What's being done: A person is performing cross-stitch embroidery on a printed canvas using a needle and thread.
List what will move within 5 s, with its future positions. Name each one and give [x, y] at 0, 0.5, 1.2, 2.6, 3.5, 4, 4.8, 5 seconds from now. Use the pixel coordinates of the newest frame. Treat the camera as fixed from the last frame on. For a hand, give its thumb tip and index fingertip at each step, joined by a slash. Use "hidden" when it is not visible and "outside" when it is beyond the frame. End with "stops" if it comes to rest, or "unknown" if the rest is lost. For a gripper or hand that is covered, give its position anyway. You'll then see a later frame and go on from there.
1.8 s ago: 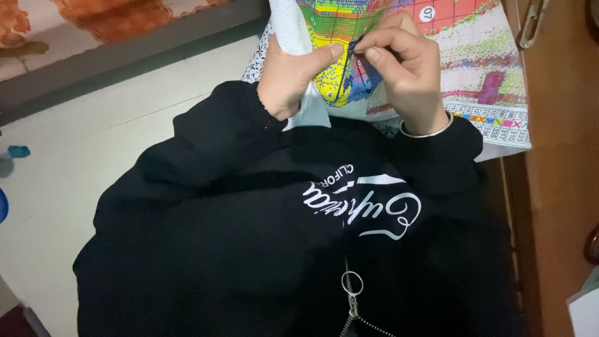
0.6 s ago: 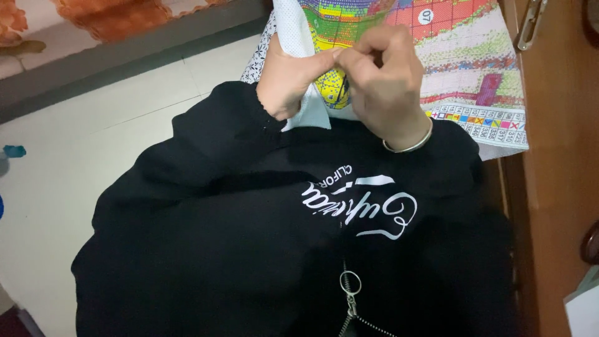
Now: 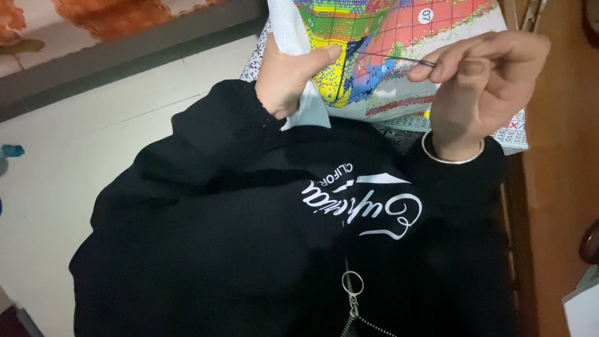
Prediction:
needle with dark blue thread: [426, 63] [360, 53] [350, 51] [354, 46] [329, 49] [337, 95] [382, 108] [381, 100]
left hand: [338, 53]/[331, 23] [336, 52]/[330, 23] [337, 55]/[331, 23] [341, 61]/[334, 23] [327, 43]/[320, 19] [330, 48]/[320, 22] [334, 54]/[324, 23] [334, 52]/[322, 23]
right hand: [475, 59]/[479, 50] [373, 44]/[368, 46] [373, 51]/[359, 46] [364, 37]/[353, 44] [350, 47]/[335, 51] [348, 97]/[345, 104] [407, 133]/[394, 133] [400, 125]/[420, 117]

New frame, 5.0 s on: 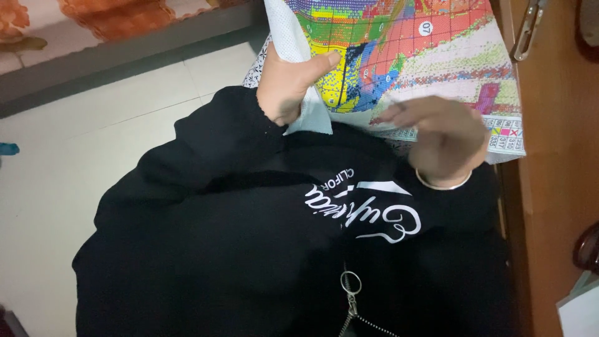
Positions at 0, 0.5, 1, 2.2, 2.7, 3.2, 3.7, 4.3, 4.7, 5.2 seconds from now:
needle with dark blue thread: [384, 106] [366, 69] [355, 62] [356, 63] [356, 63] [347, 63] [397, 88] [359, 67] [352, 65] [352, 67]
right hand: [401, 131]/[422, 124] [379, 62]/[379, 63] [368, 65]/[362, 61] [369, 56]/[358, 60] [366, 57]/[360, 62] [356, 61]/[350, 62] [435, 85]/[431, 89] [370, 65]/[363, 64] [368, 68]/[357, 64] [365, 63]/[360, 70]

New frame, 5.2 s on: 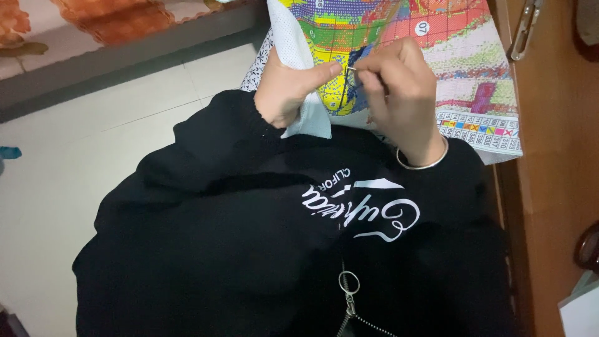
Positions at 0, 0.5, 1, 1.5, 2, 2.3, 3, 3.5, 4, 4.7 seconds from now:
needle with dark blue thread: [352, 68] [355, 66] [355, 62] [342, 72] [404, 61] [354, 87] [356, 68] [356, 69] [352, 69] [398, 79]
right hand: [364, 65]/[360, 71] [367, 59]/[358, 64] [364, 61]/[364, 50] [357, 71]/[346, 71] [452, 53]/[450, 53] [366, 83]/[353, 86] [368, 74]/[361, 68] [371, 64]/[361, 66] [360, 66]/[362, 66] [441, 84]/[431, 76]

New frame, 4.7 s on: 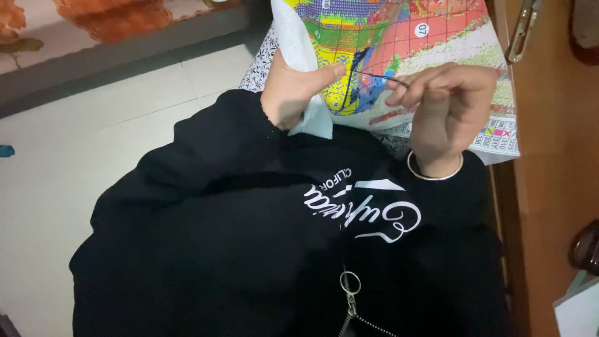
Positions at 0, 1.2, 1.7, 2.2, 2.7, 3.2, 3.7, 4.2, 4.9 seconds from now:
needle with dark blue thread: [397, 81] [358, 71] [354, 73] [344, 74] [396, 80] [358, 74] [353, 76] stops
right hand: [440, 86]/[430, 78] [366, 73]/[365, 76] [367, 68]/[359, 72] [354, 71]/[348, 70] [436, 78]/[422, 74] [370, 77]/[363, 70] [370, 79]/[361, 72] [368, 71]/[361, 73] [363, 72]/[358, 72]

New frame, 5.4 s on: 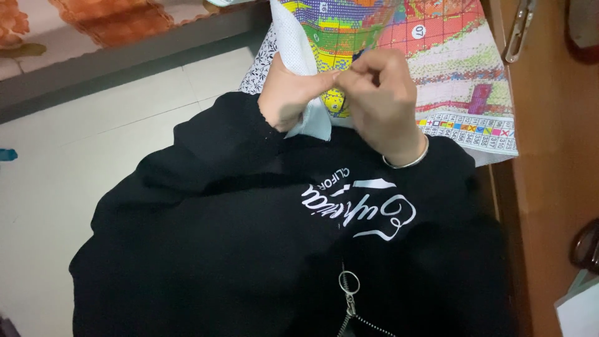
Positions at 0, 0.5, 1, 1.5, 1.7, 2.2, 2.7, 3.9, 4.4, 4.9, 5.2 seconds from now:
needle with dark blue thread: [335, 81] [363, 79] [400, 70] [356, 79] [350, 80] [353, 79] [353, 78] [352, 78] [351, 77] [348, 77] [354, 79]
right hand: [340, 72]/[346, 76] [390, 83]/[389, 76] [442, 58]/[438, 64] [371, 78]/[362, 74] [366, 82]/[357, 75] [367, 80]/[358, 74] [364, 81]/[358, 76] [367, 79]/[357, 75] [368, 81]/[357, 75] [361, 79]/[354, 74] [368, 79]/[359, 77]

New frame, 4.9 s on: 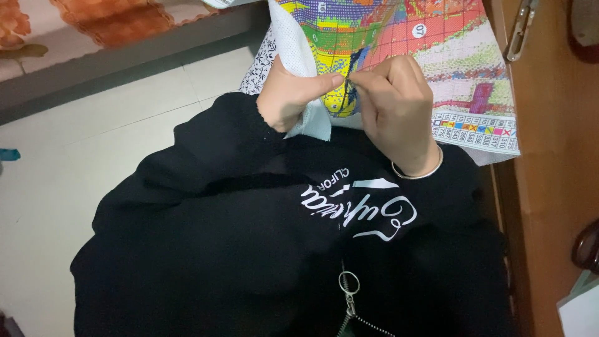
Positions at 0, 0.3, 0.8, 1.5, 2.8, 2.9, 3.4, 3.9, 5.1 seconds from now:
needle with dark blue thread: [348, 78] [354, 79] [353, 77] [353, 77] [394, 83] [394, 85] [368, 75] [352, 81] [353, 81]
right hand: [361, 79]/[354, 74] [368, 80]/[359, 77] [363, 77]/[357, 75] [359, 76]/[360, 74] [438, 88]/[423, 79] [436, 87]/[423, 81] [393, 71]/[380, 74] [369, 85]/[359, 78] [363, 78]/[356, 78]

